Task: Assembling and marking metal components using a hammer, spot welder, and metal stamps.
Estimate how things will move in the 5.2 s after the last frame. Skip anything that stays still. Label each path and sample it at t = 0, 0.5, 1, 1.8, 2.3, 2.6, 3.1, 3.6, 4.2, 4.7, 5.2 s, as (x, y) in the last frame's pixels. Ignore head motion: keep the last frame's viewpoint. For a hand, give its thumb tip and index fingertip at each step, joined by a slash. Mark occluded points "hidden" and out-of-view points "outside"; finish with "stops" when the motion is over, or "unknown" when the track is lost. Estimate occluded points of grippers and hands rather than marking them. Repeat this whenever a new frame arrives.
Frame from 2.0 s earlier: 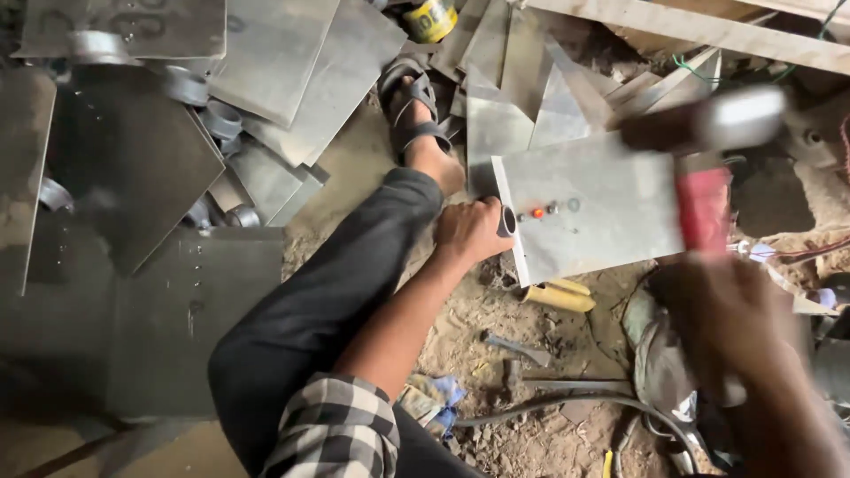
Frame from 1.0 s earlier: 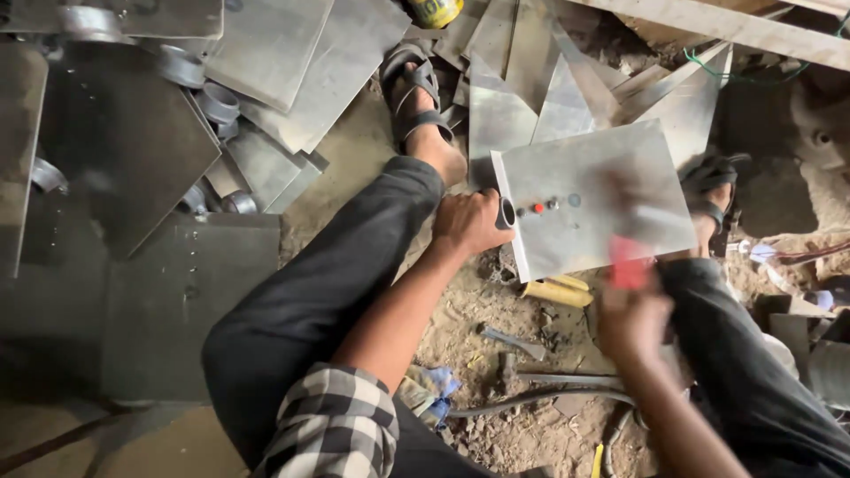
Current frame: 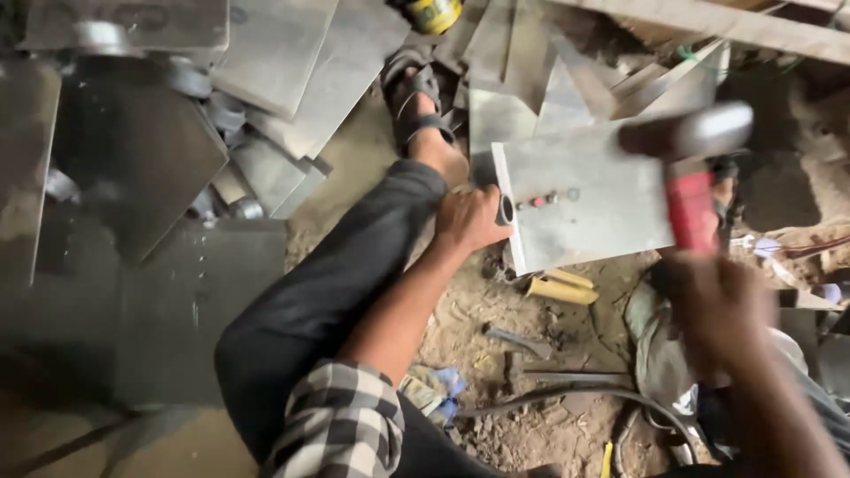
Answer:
hammer with red-banded wooden handle: (693, 223) (596, 244) (582, 265) (584, 242) (588, 244) (738, 183) (603, 256) (654, 263) (814, 287) (611, 261) (573, 255)
riveted steel hoe blade with ring socket: (588, 197) (588, 193) (594, 190) (583, 189) (594, 180) (584, 179) (577, 189) (587, 182) (585, 185) (587, 179) (589, 178)
right hand: (668, 260)/(664, 286) (590, 266)/(582, 298) (575, 279)/(583, 296) (606, 269)/(628, 279) (592, 264)/(609, 279) (720, 222)/(708, 232) (612, 278)/(615, 297) (665, 271)/(654, 276) (682, 275)/(674, 289) (602, 280)/(609, 304) (580, 278)/(599, 276)

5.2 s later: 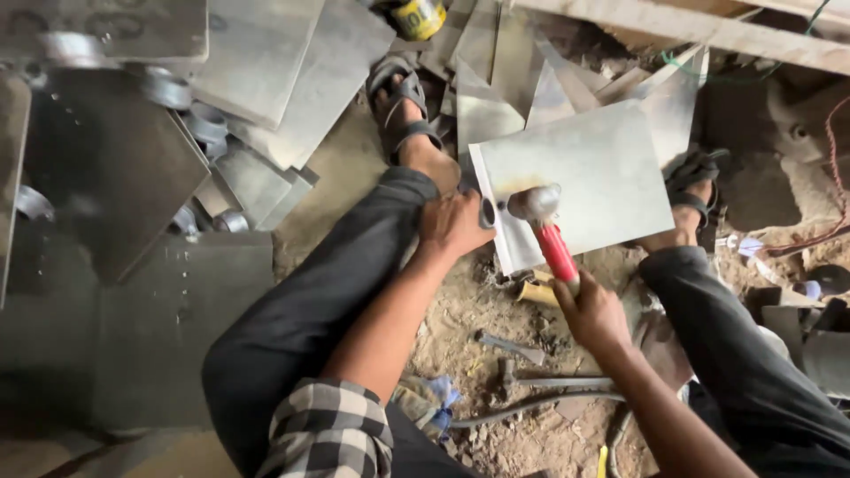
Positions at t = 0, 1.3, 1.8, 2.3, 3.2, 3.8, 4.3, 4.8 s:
hammer with red-banded wooden handle: (560, 262) (776, 219) (584, 254) (585, 245) (570, 266) (533, 353) (486, 361) (486, 361)
riveted steel hoe blade with ring socket: (571, 186) (568, 199) (563, 193) (568, 194) (570, 198) (572, 199) (571, 190) (572, 203)
left hand: (493, 229)/(472, 213) (490, 226)/(472, 211) (492, 227)/(473, 208) (488, 225)/(470, 207) (490, 228)/(475, 211) (491, 223)/(474, 203) (490, 222)/(471, 198) (487, 215)/(473, 181)
right hand: (569, 285)/(587, 281) (710, 249)/(698, 286) (575, 270)/(578, 296) (575, 269)/(582, 278) (571, 290)/(580, 299) (546, 379)/(563, 371) (543, 336)/(542, 332) (627, 254)/(662, 234)

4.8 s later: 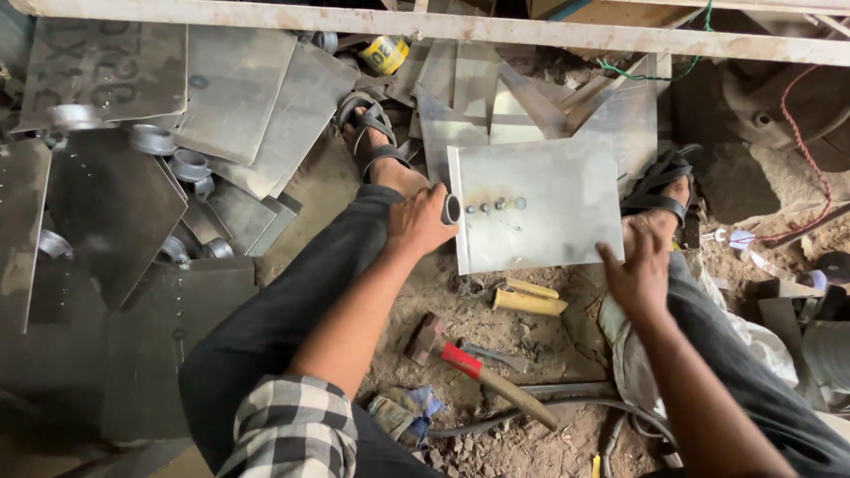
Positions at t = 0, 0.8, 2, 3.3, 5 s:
riveted steel hoe blade with ring socket: (537, 204) (511, 252) (508, 267) (562, 259) (520, 357)
left hand: (456, 225)/(440, 194) (477, 288)/(469, 285) (464, 290)/(466, 288) (497, 283)/(474, 291) (488, 331)/(503, 304)
right hand: (600, 248)/(633, 225) (519, 333)/(515, 336) (572, 288)/(562, 303) (603, 317)/(601, 312) unknown

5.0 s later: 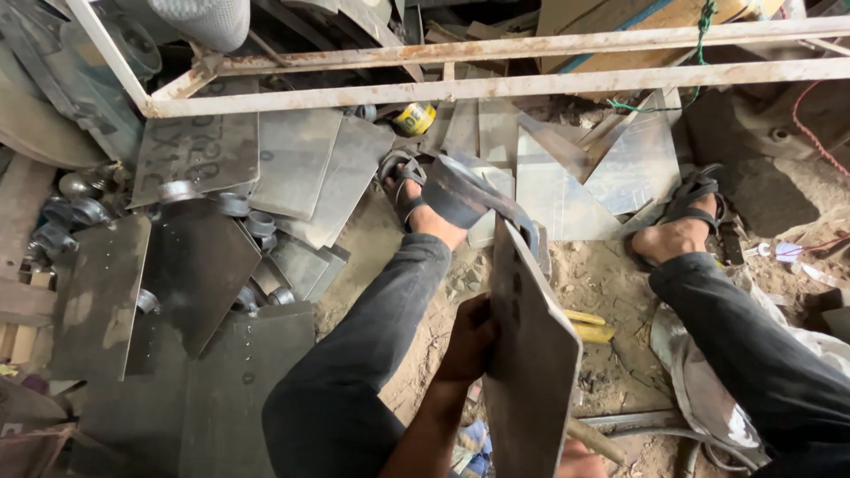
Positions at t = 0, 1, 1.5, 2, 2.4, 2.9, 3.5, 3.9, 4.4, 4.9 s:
riveted steel hoe blade with ring socket: (529, 345) (504, 331) (526, 342) (563, 320) (579, 264) (604, 288) (650, 309) (646, 332) (622, 317) (586, 283)
left hand: (495, 321)/(511, 302) (489, 322)/(510, 306) (493, 318)/(511, 299) (492, 310)/(498, 282) (482, 293)/(479, 308) (508, 286)/(500, 280) (482, 199)/(452, 159) (493, 190)/(470, 155) (466, 204)/(446, 182) (464, 219)/(448, 211)

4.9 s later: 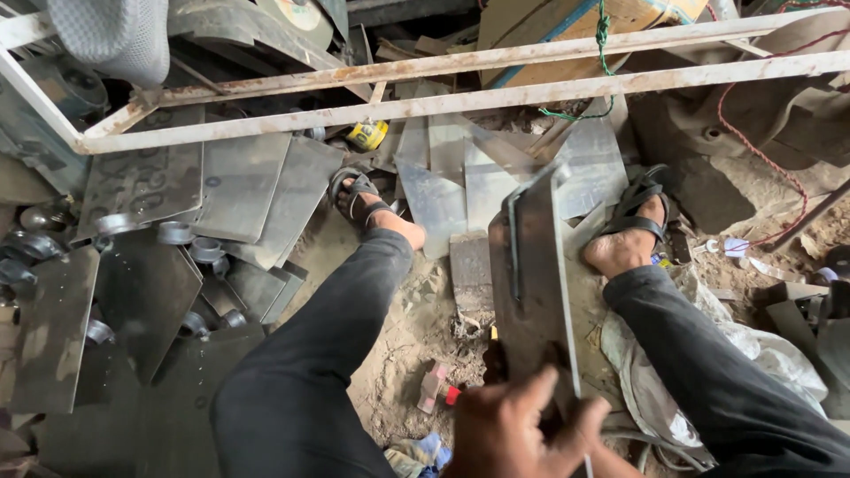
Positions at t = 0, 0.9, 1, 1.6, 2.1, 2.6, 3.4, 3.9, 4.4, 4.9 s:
riveted steel hoe blade with ring socket: (534, 285) (465, 274) (464, 276) (456, 284) (458, 281) stops
flat steel chisel: hidden (505, 375) (505, 375) (505, 375) (505, 375) (498, 375) (539, 342) (533, 323) (493, 319) (492, 297)
left hand: (413, 231)/(399, 223) (428, 296)/(422, 304) (425, 297)/(423, 304) (413, 297)/(411, 309) (416, 296)/(413, 308) (418, 296)/(413, 308) (416, 291)/(415, 303) (421, 290)/(415, 302) (424, 290)/(416, 300) (429, 292)/(422, 299)
right hand: (515, 360)/(506, 361) (511, 285)/(523, 300) (513, 287)/(520, 299) (551, 323)/(557, 326) (502, 382)/(510, 379) (515, 379)/(516, 385) (557, 370)/(552, 368) (534, 330)/(534, 322) (493, 336)/(492, 321) (494, 308)/(485, 282)

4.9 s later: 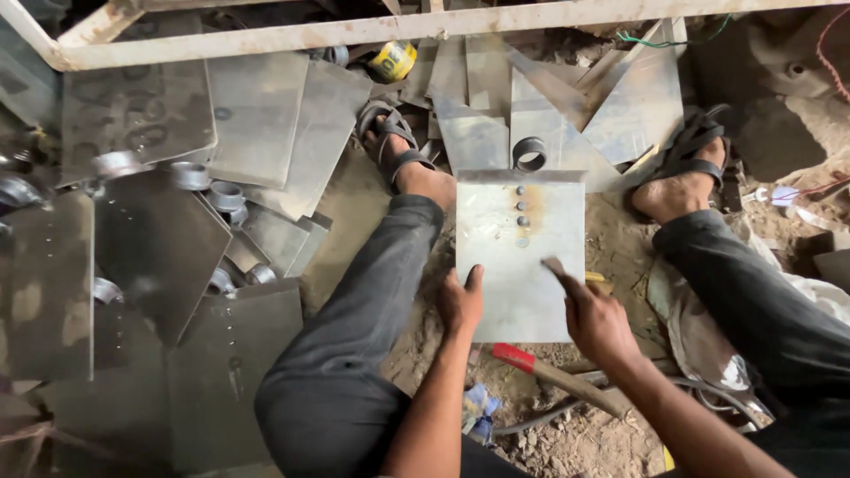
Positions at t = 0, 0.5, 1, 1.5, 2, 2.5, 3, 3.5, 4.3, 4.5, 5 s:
flat steel chisel: (567, 281) (553, 261) (550, 240) (549, 205) (538, 234) (508, 240) (502, 212) (503, 228) (546, 195) (556, 196) (506, 190)
right hand: (569, 293)/(558, 263) (551, 275)/(541, 234) (550, 259)/(543, 223) (548, 234)/(544, 197) (545, 257)/(536, 223) (518, 276)/(497, 242) (510, 242)/(495, 210) (514, 255)/(499, 217) (576, 208)/(543, 186) (591, 208)/(552, 188) (549, 198)/(508, 183)

